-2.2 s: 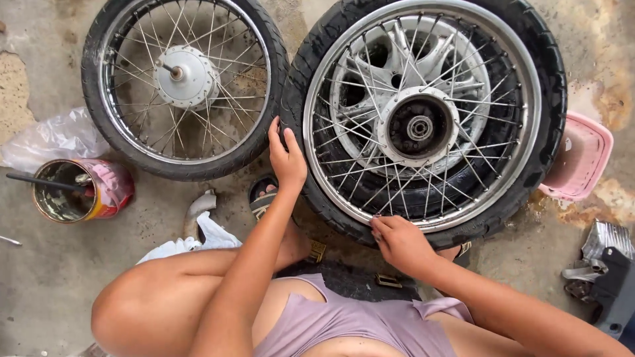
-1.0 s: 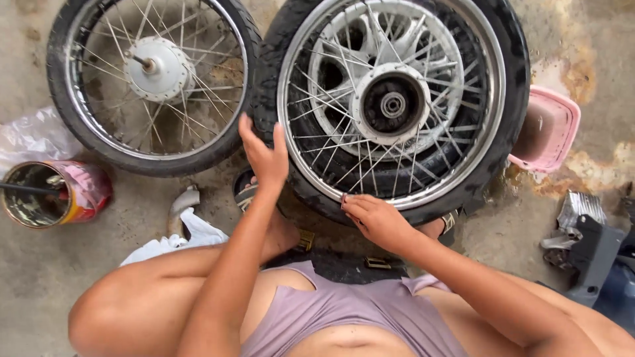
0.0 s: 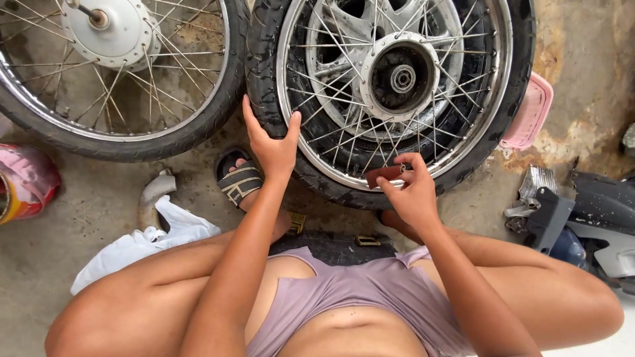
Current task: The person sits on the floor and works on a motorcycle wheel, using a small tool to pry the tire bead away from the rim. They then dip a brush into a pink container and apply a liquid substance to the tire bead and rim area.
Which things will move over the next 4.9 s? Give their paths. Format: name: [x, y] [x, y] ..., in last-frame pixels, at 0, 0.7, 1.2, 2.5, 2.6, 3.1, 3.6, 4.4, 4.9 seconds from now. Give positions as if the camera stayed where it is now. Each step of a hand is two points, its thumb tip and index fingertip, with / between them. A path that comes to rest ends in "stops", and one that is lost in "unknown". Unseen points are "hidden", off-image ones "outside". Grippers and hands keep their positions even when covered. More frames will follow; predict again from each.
small folded reddish-brown sandpaper: [384, 175] [371, 163] [373, 168] [373, 172] [371, 173] hidden hidden hidden [371, 176]
left hand: [297, 112]/[243, 95] [303, 134]/[289, 142] [278, 158]/[304, 159] [347, 171]/[366, 175] [348, 172]/[367, 175] [346, 173]/[365, 175] [348, 170]/[367, 172] stops
right hand: [379, 181]/[396, 163] [371, 170]/[376, 166] [377, 171]/[377, 165] [377, 176]/[382, 172] [375, 175]/[378, 171] [374, 173]/[378, 167] [373, 177]/[376, 174] [370, 174]/[373, 173] [376, 183]/[379, 180]

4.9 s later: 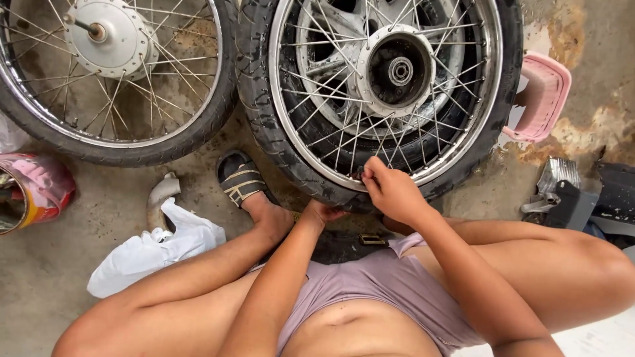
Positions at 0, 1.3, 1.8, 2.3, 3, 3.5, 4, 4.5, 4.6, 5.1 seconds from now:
large spoked motorcycle wheel with wide black tire: [389, 67] [396, 67] [397, 70] [387, 68] [391, 64] [384, 69] [378, 69] [389, 66] [390, 81] [384, 84]
small folded reddish-brown sandpaper: [364, 175] [365, 167] [361, 175] hidden hidden hidden hidden [367, 196] [397, 191] [380, 178]
left hand: [344, 170]/[363, 169] [340, 160]/[363, 167] [343, 158]/[365, 167] [343, 159]/[365, 167] [344, 159]/[365, 166] [346, 160]/[365, 168] [342, 163]/[360, 170] [331, 163]/[348, 169] [308, 156]/[322, 162] [273, 114]/[225, 107]
right hand: [369, 182]/[371, 179] [362, 171]/[364, 170] [360, 179]/[361, 177] [357, 183]/[362, 182] [359, 172]/[361, 170] [357, 182]/[361, 181] [359, 188]/[364, 187] [379, 221]/[381, 218] [408, 218]/[403, 207] [396, 195]/[386, 176]

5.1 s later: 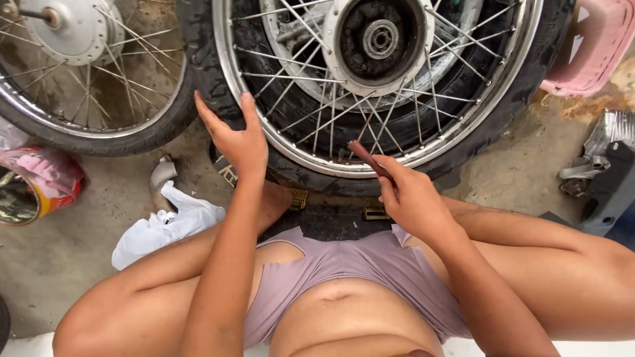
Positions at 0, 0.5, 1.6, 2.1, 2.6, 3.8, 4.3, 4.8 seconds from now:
large spoked motorcycle wheel with wide black tire: [377, 38] [379, 42] [362, 42] [365, 41] [372, 39] [380, 42] [361, 47] [355, 46]
small folded reddish-brown sandpaper: [368, 160] [361, 164] [332, 162] [334, 164] [334, 162] [343, 168] [326, 165] [332, 167]
left hand: [246, 93]/[194, 91] [248, 96]/[197, 94] [250, 101]/[203, 98] [251, 99]/[205, 97] [248, 96]/[201, 93] [255, 94]/[204, 94] stops
right hand: [385, 179]/[375, 157] [380, 173]/[373, 162] [347, 167]/[331, 162] [351, 174]/[334, 165] [350, 170]/[334, 161] [352, 176]/[342, 170] [333, 167]/[326, 165] [340, 170]/[332, 166]

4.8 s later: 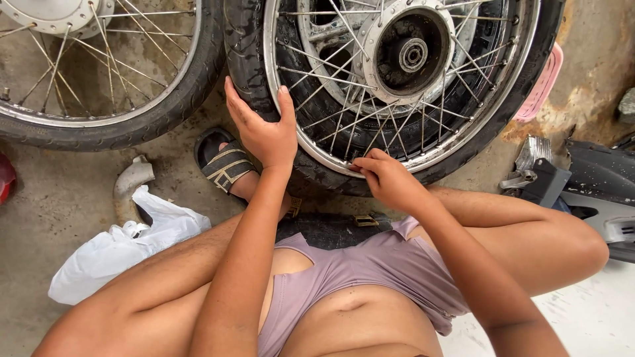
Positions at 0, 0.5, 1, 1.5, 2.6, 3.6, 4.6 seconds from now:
small folded reddish-brown sandpaper: [354, 167] [354, 168] [338, 154] [340, 152] [345, 158] [353, 161] [362, 166]
right hand: [364, 170]/[353, 166] [363, 173]/[355, 170] [344, 157]/[338, 150] [346, 155]/[341, 154] [351, 161]/[345, 163] [360, 162]/[352, 158] [371, 168]/[362, 166]

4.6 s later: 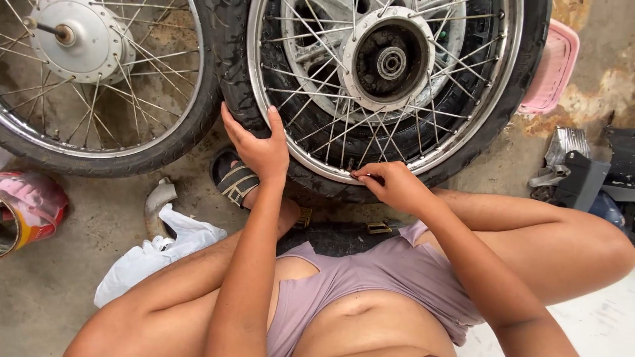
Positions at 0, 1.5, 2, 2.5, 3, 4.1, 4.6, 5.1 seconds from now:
large spoked motorcycle wheel with wide black tire: [385, 57] [360, 36] [356, 50] [358, 40] [394, 47] [384, 40] [367, 48] [383, 51]
small folded reddish-brown sandpaper: [356, 176] hidden [486, 94] [487, 131] [477, 124] [554, 67] [508, 115] [452, 172]
left hand: [271, 107]/[223, 101] [431, 163]/[439, 131] [421, 166]/[426, 142] [411, 198]/[445, 155] [377, 221]/[404, 177] [340, 207]/[356, 174] [329, 207]/[348, 174] [335, 208]/[347, 172]
right hand: [364, 178]/[356, 176] [482, 71]/[482, 70] [482, 104]/[483, 115] [477, 119]/[467, 131] [467, 107]/[463, 120] [544, 62]/[537, 67] [508, 82]/[504, 77] [467, 158]/[455, 168]

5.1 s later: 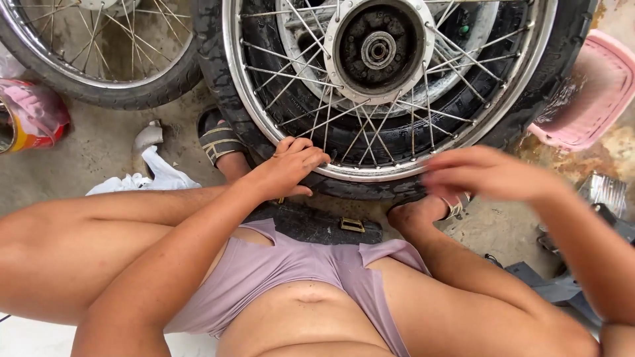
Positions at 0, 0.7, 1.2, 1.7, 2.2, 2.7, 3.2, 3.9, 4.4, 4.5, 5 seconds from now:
small folded reddish-brown sandpaper: [433, 185] [329, 165] [335, 166] [331, 164] [341, 164] [339, 164] [334, 165] [339, 162] stops
left hand: [308, 194]/[325, 160] [313, 194]/[333, 139] [312, 193]/[332, 133] [311, 193]/[331, 131] [313, 191]/[334, 133] [313, 192]/[333, 135] [311, 193]/[332, 136] [313, 193]/[333, 132] stops
right hand: [450, 174]/[438, 183] [342, 168]/[333, 164] [347, 170]/[334, 164] [343, 167]/[330, 165] [354, 168]/[340, 165] [352, 162]/[339, 164] [341, 166]/[344, 168] [345, 164]/[347, 163] stops

